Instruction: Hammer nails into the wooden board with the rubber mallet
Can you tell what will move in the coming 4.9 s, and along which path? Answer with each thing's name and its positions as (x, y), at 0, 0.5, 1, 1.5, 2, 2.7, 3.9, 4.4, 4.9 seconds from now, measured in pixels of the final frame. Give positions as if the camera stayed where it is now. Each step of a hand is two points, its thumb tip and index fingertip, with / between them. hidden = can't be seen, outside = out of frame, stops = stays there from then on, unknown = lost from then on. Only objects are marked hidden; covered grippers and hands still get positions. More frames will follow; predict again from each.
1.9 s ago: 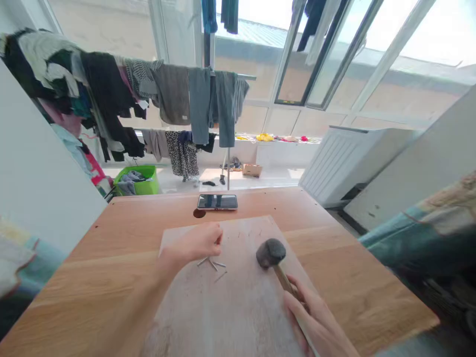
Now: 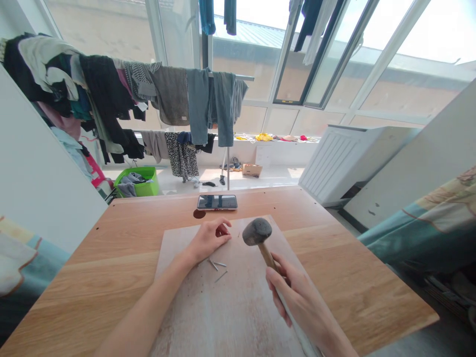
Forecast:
black rubber mallet: (270, 260) (249, 252) (248, 254) (246, 255) (262, 271) (267, 280) (266, 280) (243, 252) (238, 256)
steel nail: (213, 265) (213, 265) (213, 265) (213, 265) (213, 265) (216, 246) (219, 236) stops
left hand: (229, 238)/(231, 231) (230, 237)/(232, 228) (229, 238)/(233, 227) (228, 238)/(233, 228) (225, 243)/(223, 231) (215, 254)/(217, 254) (218, 237)/(224, 236) (219, 239)/(222, 228) (218, 239)/(221, 234)
right hand: (265, 267)/(259, 261) (244, 253)/(239, 247) (243, 255)/(239, 247) (241, 258)/(237, 249) (258, 280)/(252, 272) (264, 290)/(258, 281) (262, 291)/(257, 278) (238, 256)/(231, 251) (234, 260)/(229, 252)

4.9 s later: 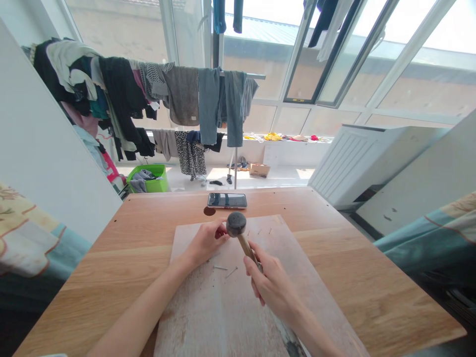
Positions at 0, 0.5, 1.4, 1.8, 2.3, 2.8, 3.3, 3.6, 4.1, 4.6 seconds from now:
black rubber mallet: (249, 254) (264, 268) (266, 276) (257, 264) (244, 253) (239, 255) (248, 262) (268, 277) stops
steel nail: (212, 256) (214, 254) (219, 235) stops
steel nail: (221, 268) (221, 268) (221, 268) (221, 268) (221, 268) (221, 268) (221, 268) (221, 269) (200, 236) (212, 235)
left hand: (228, 236)/(231, 231) (214, 254)/(214, 251) (216, 237)/(219, 243) (219, 238)/(221, 234) (220, 239)/(221, 233) (218, 238)/(217, 237) (218, 244)/(216, 233) (209, 271)/(212, 270) (195, 242)/(200, 243) (211, 237)/(212, 244)
right hand: (246, 257)/(239, 249) (260, 276)/(253, 269) (263, 284)/(256, 272) (253, 272)/(247, 263) (239, 258)/(232, 250) (236, 260)/(229, 250) (246, 270)/(239, 260) (266, 286)/(260, 276) stops

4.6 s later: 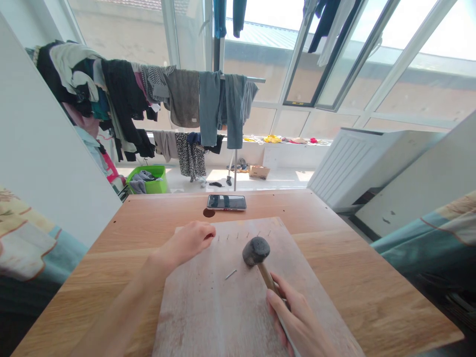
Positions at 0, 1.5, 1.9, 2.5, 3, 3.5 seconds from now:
black rubber mallet: (269, 278) (232, 257) (258, 268) (273, 281) (269, 280) (219, 256)
steel nail: (231, 275) (231, 275) (231, 275) (225, 256) (200, 239) (199, 240)
left hand: (210, 238)/(212, 245) (208, 238)/(210, 237) (212, 242)/(208, 237) (219, 260)/(227, 262) (198, 241)/(202, 241) (195, 242)/(200, 235)
right hand: (265, 288)/(258, 277) (225, 262)/(219, 254) (253, 275)/(246, 266) (269, 293)/(263, 280) (264, 291)/(259, 281) (214, 262)/(206, 256)

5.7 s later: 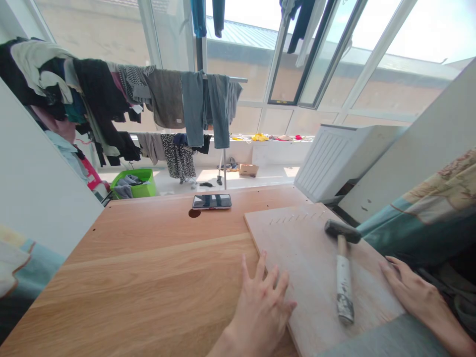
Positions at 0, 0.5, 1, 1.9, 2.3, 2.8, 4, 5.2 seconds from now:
black rubber mallet: (343, 261) (343, 261) (253, 281) (272, 277) stops
pale wooden board: (321, 268) (266, 279) (220, 285) (220, 285) (220, 285) (220, 285) (220, 285) (126, 315)
steel nail: (315, 215) (315, 215) (315, 215) (248, 229) hidden hidden hidden hidden
steel nail: (307, 216) (307, 216) (307, 216) (307, 216) (237, 227) hidden hidden hidden
steel nail: (292, 218) (292, 218) (292, 218) (292, 218) (292, 218) (219, 234) hidden hidden
steel nail: (280, 220) (280, 220) (280, 220) (280, 220) (280, 220) (202, 236) hidden hidden
steel nail: (274, 221) (274, 221) (274, 221) (274, 221) (196, 239) hidden hidden hidden
steel nail: (268, 223) (268, 223) (268, 223) (186, 242) hidden hidden hidden hidden
left hand: (295, 301)/(291, 275) (217, 312)/(220, 296) (158, 309)/(166, 297) (191, 241)/(191, 239) (197, 238)/(197, 237) (202, 236)/(201, 233) (145, 341)/(153, 313) outside/(2, 354)
right hand: (383, 259)/(377, 257) (348, 299)/(334, 277) (283, 295)/(246, 282) (241, 228)/(240, 222) (233, 232)/(231, 226) (219, 236)/(218, 231) (297, 268)/(295, 261) (211, 313)/(204, 297)

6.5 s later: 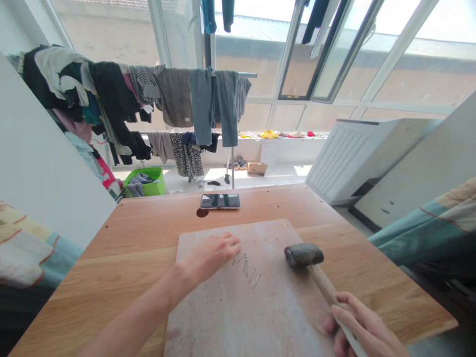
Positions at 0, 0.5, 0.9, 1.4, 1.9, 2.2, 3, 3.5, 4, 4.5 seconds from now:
black rubber mallet: (325, 285) (324, 284) (319, 272) (318, 268) (318, 270) (317, 265) (318, 262) (318, 272) stops
steel nail: hidden hidden (254, 252) (277, 235) stops
steel nail: hidden hidden hidden hidden hidden hidden hidden (263, 273) (264, 246) (265, 242)
left hand: (226, 249)/(236, 256) (252, 284)/(248, 292) (250, 257)/(256, 256) (277, 238)/(279, 236) (279, 237)/(281, 236) (277, 238)/(280, 234) (278, 242)/(277, 235) (256, 284)/(254, 287) (258, 254)/(259, 260) (261, 249)/(266, 254)
right hand: (324, 304)/(325, 308) (323, 305)/(317, 296) (323, 289)/(315, 277) (320, 285)/(314, 267) (315, 283)/(311, 274) (313, 272)/(307, 271) (315, 272)/(308, 268) (318, 285)/(315, 291) (318, 285)/(316, 288) (319, 286)/(314, 286)

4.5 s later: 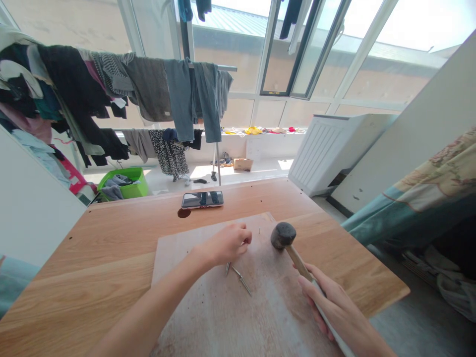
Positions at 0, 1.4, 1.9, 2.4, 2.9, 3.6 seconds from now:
black rubber mallet: (298, 263) (277, 251) (279, 252) (300, 270) stops
steel nail: hidden hidden hidden (223, 248) (235, 242) (238, 235)
left hand: (243, 245)/(249, 250) (246, 236)/(253, 230) (249, 236)/(253, 227) (219, 253)/(219, 253) (224, 251)/(231, 255) (236, 237)/(239, 239)
right hand: (298, 276)/(294, 276) (275, 260)/(269, 253) (278, 262)/(272, 255) (301, 285)/(295, 281) (299, 285)/(294, 279) (300, 284)/(293, 283)

